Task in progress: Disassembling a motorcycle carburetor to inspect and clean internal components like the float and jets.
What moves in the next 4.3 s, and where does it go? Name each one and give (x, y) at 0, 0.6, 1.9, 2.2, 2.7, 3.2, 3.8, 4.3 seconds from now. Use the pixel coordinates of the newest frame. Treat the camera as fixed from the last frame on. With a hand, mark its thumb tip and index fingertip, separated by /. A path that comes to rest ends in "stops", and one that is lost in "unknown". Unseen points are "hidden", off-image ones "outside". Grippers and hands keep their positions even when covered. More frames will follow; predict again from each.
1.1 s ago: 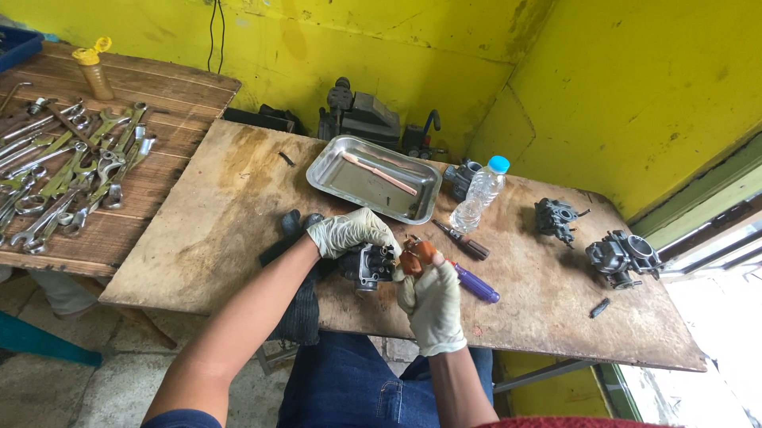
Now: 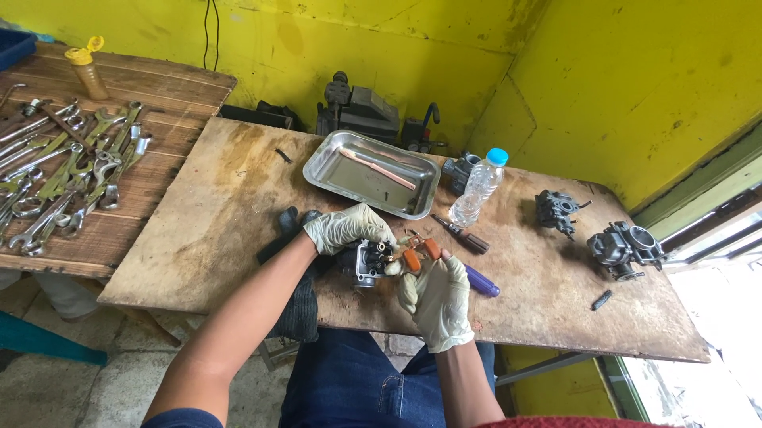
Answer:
orange carburetor float: (420, 254) (427, 261) (381, 265) (381, 266) (374, 265) (374, 265) (372, 267) (368, 269)
left hand: (396, 239)/(399, 244) (398, 242)/(402, 246) (386, 244)/(394, 247) (387, 245)/(396, 249) (385, 244)/(397, 249) (384, 246)/(395, 249) (379, 244)/(396, 247) (377, 247)/(394, 249)
right hand: (446, 250)/(410, 243) (455, 255)/(427, 251) (386, 272)/(401, 247) (389, 279)/(396, 258) (385, 278)/(393, 260) (390, 283)/(396, 262) (384, 280)/(390, 273) (380, 282)/(385, 278)

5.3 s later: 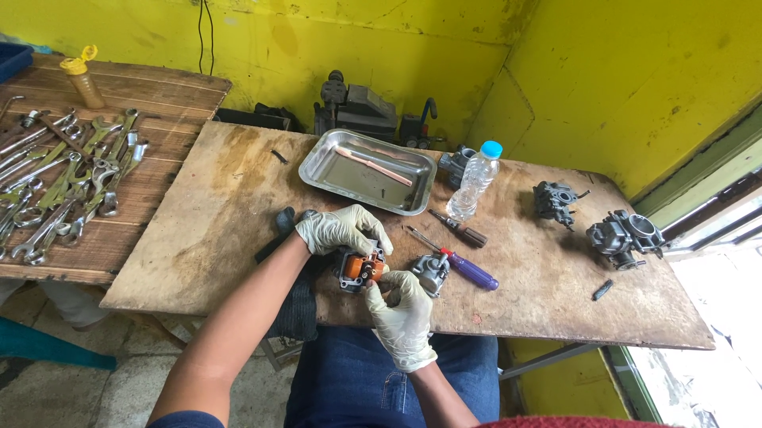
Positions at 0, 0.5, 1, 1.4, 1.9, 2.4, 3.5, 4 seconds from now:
open metal carburetor body: (357, 266) (357, 267) (356, 267) (363, 262) (363, 261) (363, 262) (365, 244) (363, 226)
orange carburetor float: (363, 269) (364, 271) (367, 269) (414, 252) stops
left hand: (373, 254)/(389, 249) (372, 257)/(386, 249) (373, 257)/(387, 247) (379, 245)/(389, 237) (383, 244)/(389, 239) (381, 242)/(389, 238) (378, 207)/(382, 211) (364, 187)/(358, 200)
right hand: (372, 282)/(383, 288) (377, 282)/(385, 284) (380, 275)/(383, 266) (424, 256)/(430, 249) (412, 262)/(415, 236) (378, 290)/(384, 246) (446, 277)/(419, 237) (472, 277)/(433, 238)

